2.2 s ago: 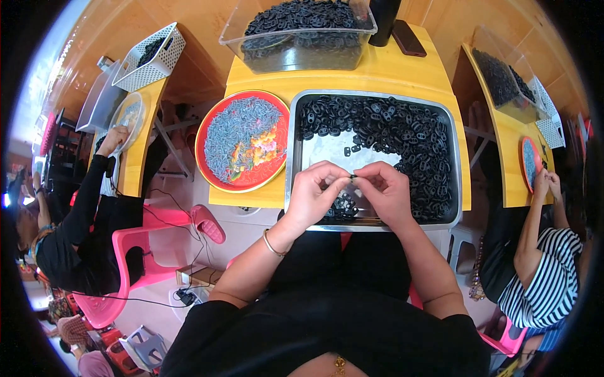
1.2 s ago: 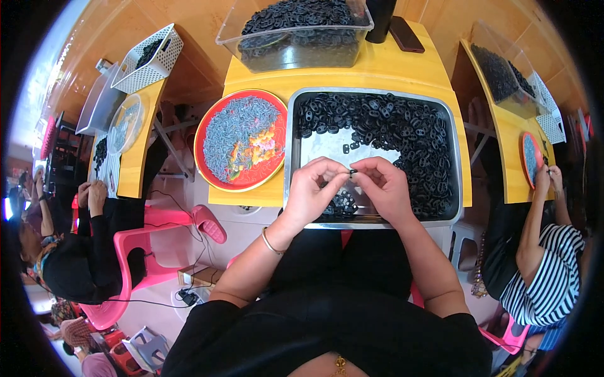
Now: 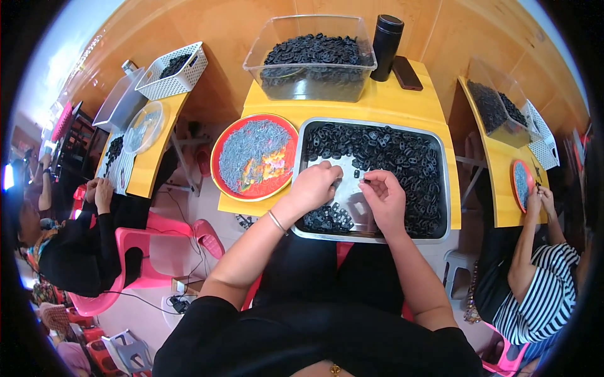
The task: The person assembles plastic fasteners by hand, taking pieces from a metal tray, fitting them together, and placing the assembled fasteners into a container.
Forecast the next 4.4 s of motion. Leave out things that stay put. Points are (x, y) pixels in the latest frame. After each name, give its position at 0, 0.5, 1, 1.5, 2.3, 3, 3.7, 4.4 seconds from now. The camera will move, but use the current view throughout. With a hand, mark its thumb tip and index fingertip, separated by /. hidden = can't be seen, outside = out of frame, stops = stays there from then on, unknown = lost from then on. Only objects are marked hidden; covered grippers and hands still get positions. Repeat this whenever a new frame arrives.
small black plastic fastener insert: (366, 181) hidden hidden hidden hidden hidden (354, 190) (351, 192)
black oval plastic fastener shell: hidden hidden hidden hidden (352, 183) (326, 176) (338, 188) (341, 192)
left hand: (333, 183)/(340, 174) (327, 183)/(336, 176) (348, 193)/(356, 178) (355, 190)/(362, 169) (347, 203)/(354, 189) (330, 178)/(330, 170) (335, 189)/(341, 177) (338, 194)/(341, 184)
right hand: (364, 184)/(368, 176) (367, 180)/(369, 174) (382, 174)/(383, 169) (378, 175)/(381, 170) (387, 171)/(390, 166) (347, 203)/(348, 199) (357, 192)/(355, 184) (354, 195)/(354, 187)

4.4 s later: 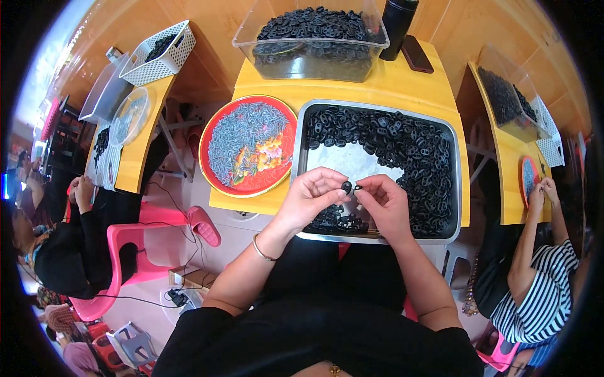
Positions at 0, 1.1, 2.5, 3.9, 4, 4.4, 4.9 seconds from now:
black oval plastic fastener shell: (346, 188) (350, 190) (350, 202) hidden hidden hidden hidden
left hand: (343, 190)/(347, 178) (345, 194)/(350, 184) (346, 198)/(348, 175) (280, 160)/(284, 154) (281, 160)/(285, 154) (279, 155)/(278, 151) (333, 165)/(333, 157)
right hand: (361, 191)/(361, 181) (358, 194)/(359, 185) (350, 212)/(351, 193) (361, 194)/(359, 183) (361, 194)/(359, 183) (361, 192)/(358, 182) (357, 188)/(354, 177)

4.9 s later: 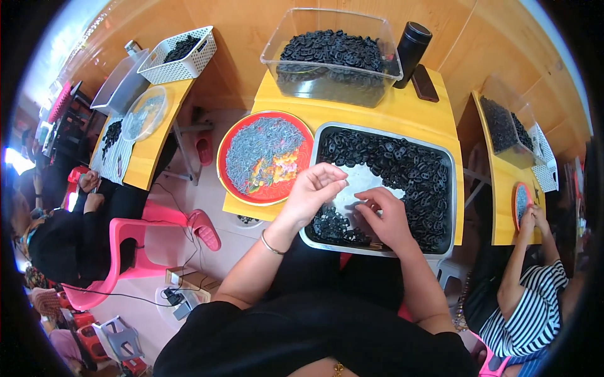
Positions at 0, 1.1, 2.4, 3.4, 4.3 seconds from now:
left hand: (346, 182)/(346, 175) (334, 174)/(340, 167) (344, 182)/(348, 178) (352, 195)/(357, 188) (355, 203)/(356, 186)
right hand: (364, 204)/(362, 194) (353, 173)/(351, 168) (366, 198)/(364, 194) (373, 198)/(367, 191) (365, 208)/(364, 197)

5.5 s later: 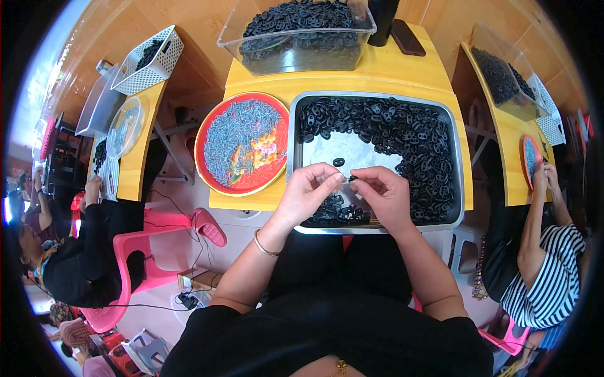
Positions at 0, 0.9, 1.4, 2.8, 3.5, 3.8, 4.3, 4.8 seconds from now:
black oval plastic fastener shell: (339, 162) (339, 162) (339, 162) (345, 176) (347, 174) (346, 172) (348, 175) (351, 179)
left hand: (342, 174)/(345, 178) (346, 180)/(346, 176) (346, 177)/(348, 176) (346, 174)/(347, 163) (344, 178)/(345, 163) (343, 176)/(343, 163) (344, 177)/(344, 166) (347, 181)/(347, 170)

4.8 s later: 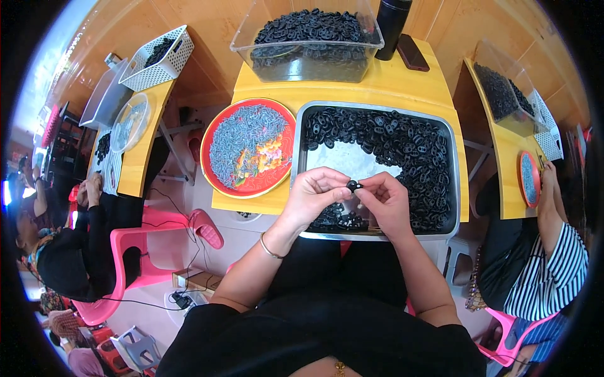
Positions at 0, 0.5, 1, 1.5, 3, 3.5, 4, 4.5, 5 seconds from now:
black oval plastic fastener shell: (352, 186) (353, 188) (352, 192) (351, 201) (350, 198) (350, 197) (353, 196) (350, 191) hidden
left hand: (349, 188)/(349, 177) (349, 190)/(352, 182) (345, 189)/(351, 182) (346, 195)/(347, 177) (345, 195)/(345, 175) (345, 190)/(344, 172) (348, 193)/(348, 175) (346, 188)/(346, 170) outside
right hand: (361, 190)/(364, 181) (360, 193)/(363, 187) (351, 203)/(353, 180) (349, 209)/(350, 192) (349, 206)/(349, 190) (354, 205)/(350, 186) (350, 205)/(351, 188) (350, 204)/(355, 174) (354, 190)/(354, 175)

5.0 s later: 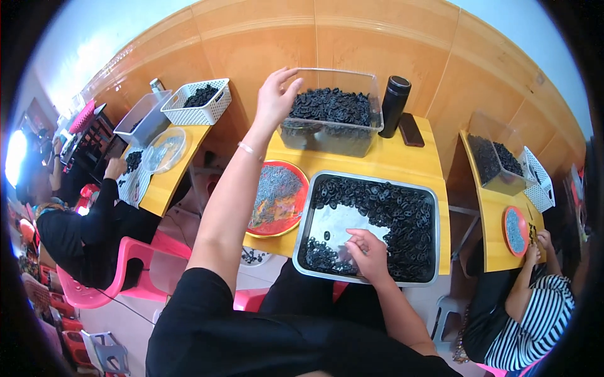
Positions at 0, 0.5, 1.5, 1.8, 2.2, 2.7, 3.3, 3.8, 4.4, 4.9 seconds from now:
left hand: (299, 80)/(295, 72) (239, 261)/(236, 243) (260, 317)/(253, 308) (262, 315)/(255, 308) (261, 312)/(264, 310) (264, 312)/(272, 307) (263, 312)/(272, 309) (260, 309)/(267, 307) (238, 298)/(244, 295) (230, 289)/(236, 287)
right hand: (349, 242)/(350, 230) (376, 231)/(370, 226) (402, 323)/(405, 325) (408, 321)/(409, 322) (409, 324)/(408, 324) (412, 326)/(410, 326) (409, 326)/(409, 325) stops

